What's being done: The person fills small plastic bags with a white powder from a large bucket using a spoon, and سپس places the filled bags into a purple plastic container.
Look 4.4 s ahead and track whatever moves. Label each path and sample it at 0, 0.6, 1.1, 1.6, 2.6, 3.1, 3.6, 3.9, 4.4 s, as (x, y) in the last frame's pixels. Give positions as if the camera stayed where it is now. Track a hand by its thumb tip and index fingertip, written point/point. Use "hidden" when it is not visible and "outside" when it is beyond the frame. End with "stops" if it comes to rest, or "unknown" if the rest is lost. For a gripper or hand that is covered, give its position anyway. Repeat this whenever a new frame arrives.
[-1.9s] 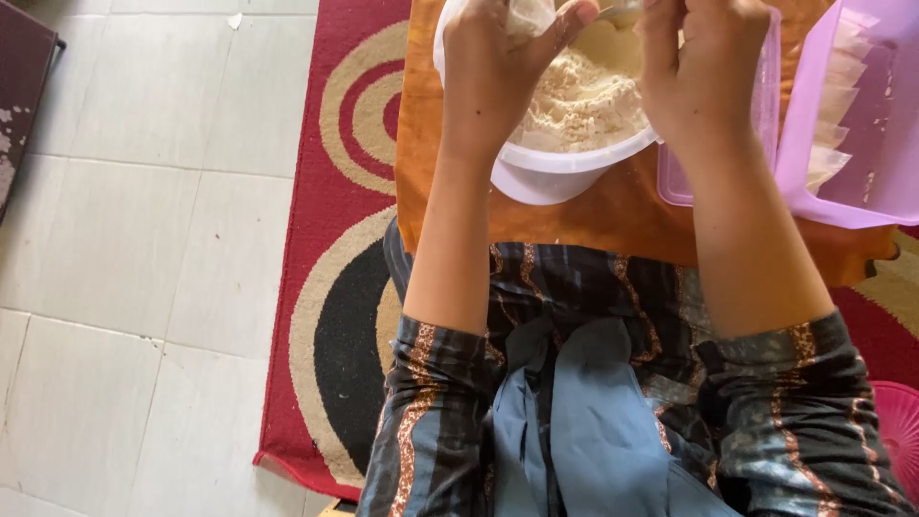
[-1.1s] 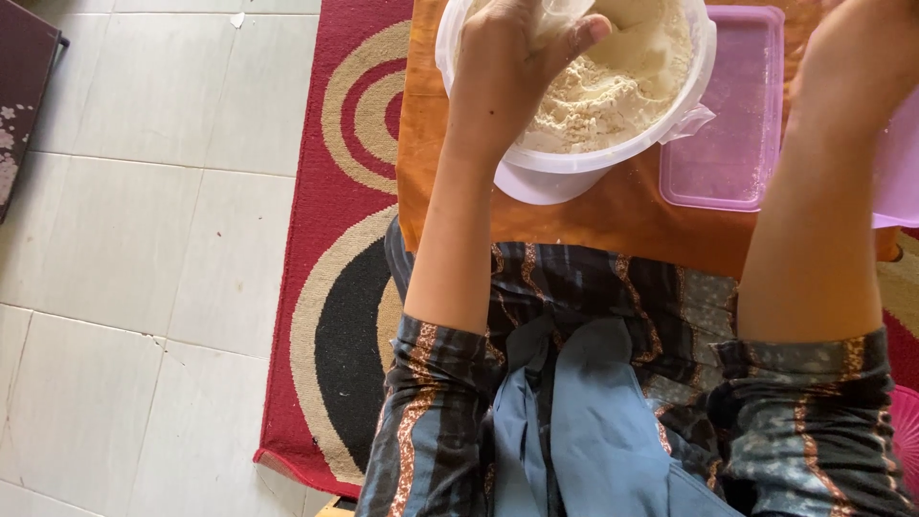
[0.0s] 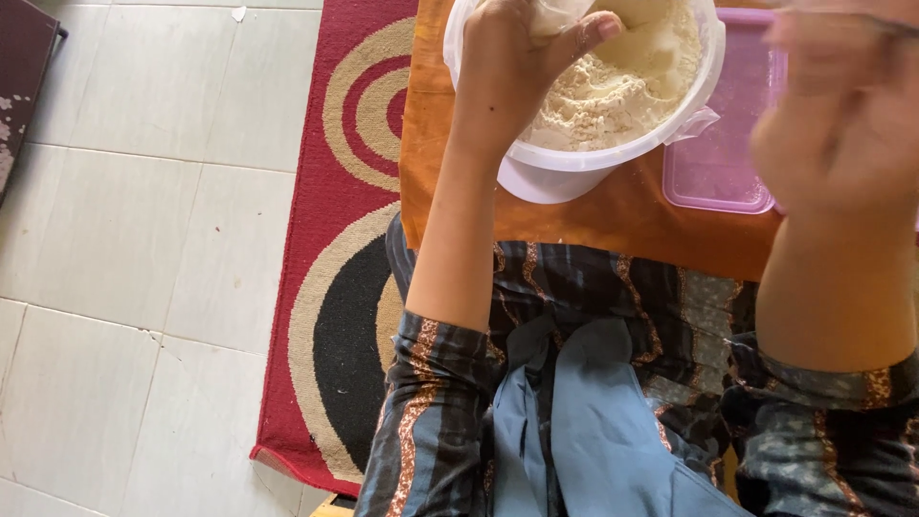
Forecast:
metal spoon: (847, 17) (629, 17) hidden hidden hidden (755, 19) stops
small powder-filled plastic bag: (557, 14) (541, 15) (551, 9) (591, 13) (594, 31) (595, 8) outside (588, 12) (589, 10)
left hand: (613, 28)/(568, 25) (601, 12)/(554, 39) (604, 20)/(552, 13) (608, 55)/outside (571, 10)/outside outside outside (550, 4)/outside (551, 7)/outside
right hand: (825, 24)/(788, 27) (660, 5)/(651, 3) (618, 23)/(629, 15) outside/(633, 3) outside outside outside outside outside

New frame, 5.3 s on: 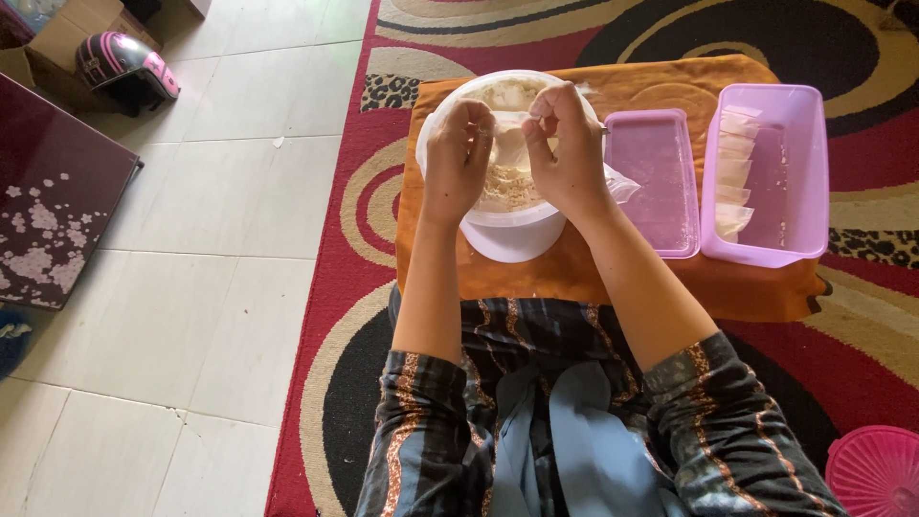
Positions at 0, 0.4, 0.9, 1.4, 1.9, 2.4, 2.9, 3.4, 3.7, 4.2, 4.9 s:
left hand: (487, 128)/(491, 119) (486, 129)/(491, 119) (509, 137)/(500, 118) (509, 141)/(497, 117) (507, 137)/(487, 116) (504, 134)/(484, 124) (501, 131)/(481, 122) (498, 130)/(481, 123) (502, 131)/(482, 124) (511, 137)/(487, 125) (510, 140)/(487, 130)

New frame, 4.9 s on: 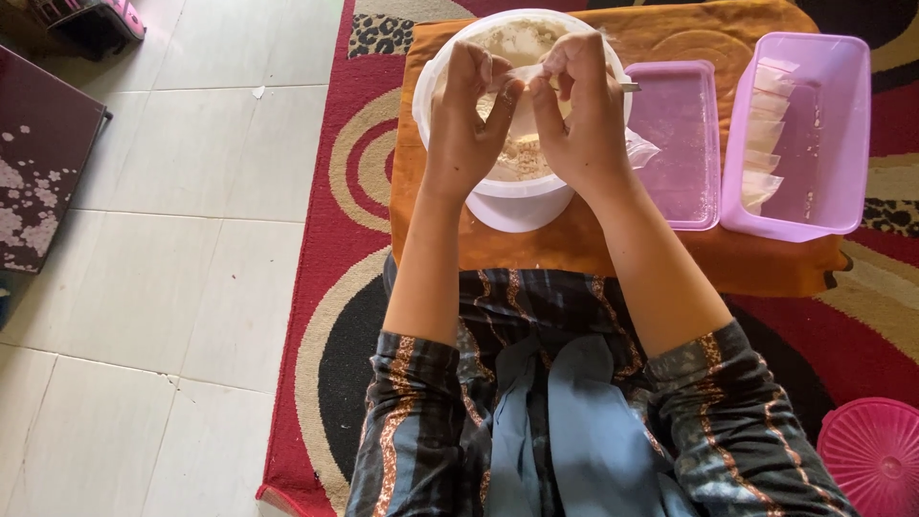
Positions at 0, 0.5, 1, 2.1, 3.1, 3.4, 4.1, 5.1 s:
right hand: (537, 82)/(550, 65) (552, 71)/(565, 61) (537, 77)/(556, 60) (554, 82)/(562, 59) (541, 79)/(551, 61) (552, 68)/(564, 60) (551, 83)/(564, 60) (538, 82)/(547, 59)

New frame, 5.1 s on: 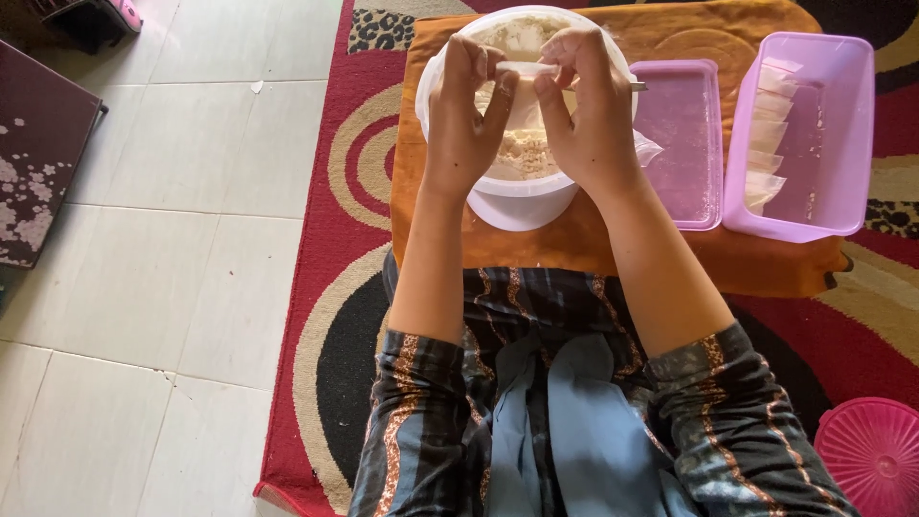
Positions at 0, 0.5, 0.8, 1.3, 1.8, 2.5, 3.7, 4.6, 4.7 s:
small powder-filled plastic bag: (526, 96) (528, 99) (529, 103) (532, 99) (538, 94) (534, 94) (602, 90) (824, 157) (839, 161)
left hand: (513, 79)/(490, 73) (523, 88)/(499, 68) (525, 89)/(500, 74) (522, 83)/(499, 74) (517, 78)/(491, 75) (512, 77)/(482, 81) (523, 82)/(504, 76) (538, 89)/(512, 86) (542, 86)/(516, 84)
right hand: (540, 77)/(550, 54) (543, 80)/(547, 58) (541, 83)/(543, 59) (553, 70)/(557, 66) (568, 64)/(578, 50) (565, 66)/(559, 40) (646, 71)/(643, 60) unknown

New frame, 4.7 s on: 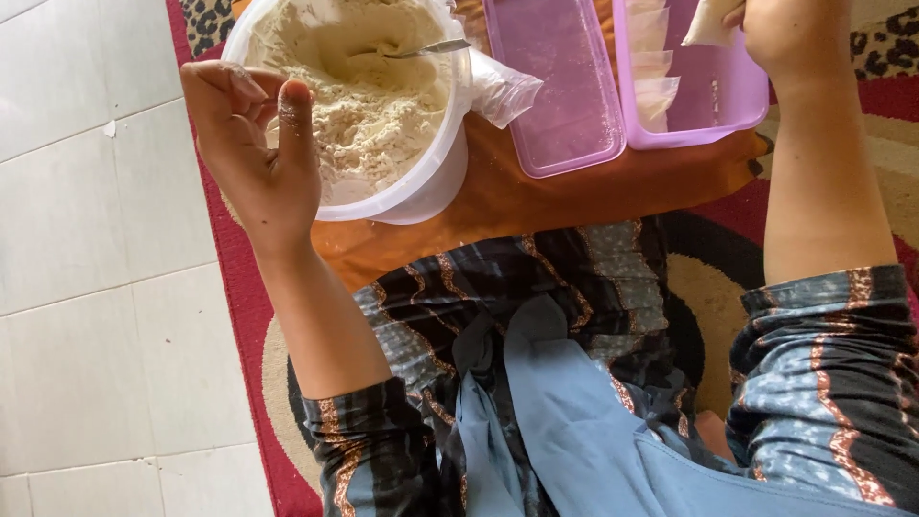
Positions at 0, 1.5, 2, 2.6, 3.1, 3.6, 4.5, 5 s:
small powder-filled plastic bag: (711, 22) hidden hidden hidden hidden hidden (584, 3) (584, 3)
bunch of empty plastic bags: (503, 89) (503, 89) (503, 89) (503, 89) (503, 89) (491, 96) (506, 78) (505, 44)
left hand: (302, 80)/(257, 96) (303, 81)/(258, 99) (303, 83)/(259, 101) (300, 79)/(257, 99) (293, 80)/(256, 88) (292, 74)/(258, 82) (285, 77)/(252, 78) (284, 75)/(248, 80)

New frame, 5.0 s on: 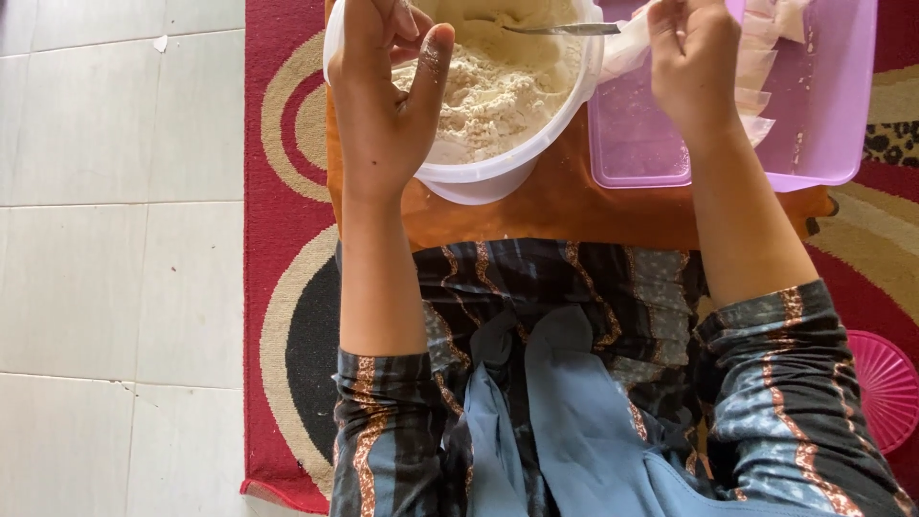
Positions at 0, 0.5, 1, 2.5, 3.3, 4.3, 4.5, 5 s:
small empty zip bag: (632, 40) (675, 36) (660, 29) outside (466, 57) (441, 49) stops
bunch of empty plastic bags: (622, 55) (579, 141) stops
left hand: (449, 27)/(420, 23) (451, 28)/(426, 20) (453, 34)/(428, 21) (371, 25)/(372, 13) (417, 23)/outside (424, 20)/outside (427, 24)/outside (430, 23)/outside
right hand: (656, 3)/(646, 10) outside outside outside outside (457, 12)/outside (457, 12)/outside (457, 15)/outside

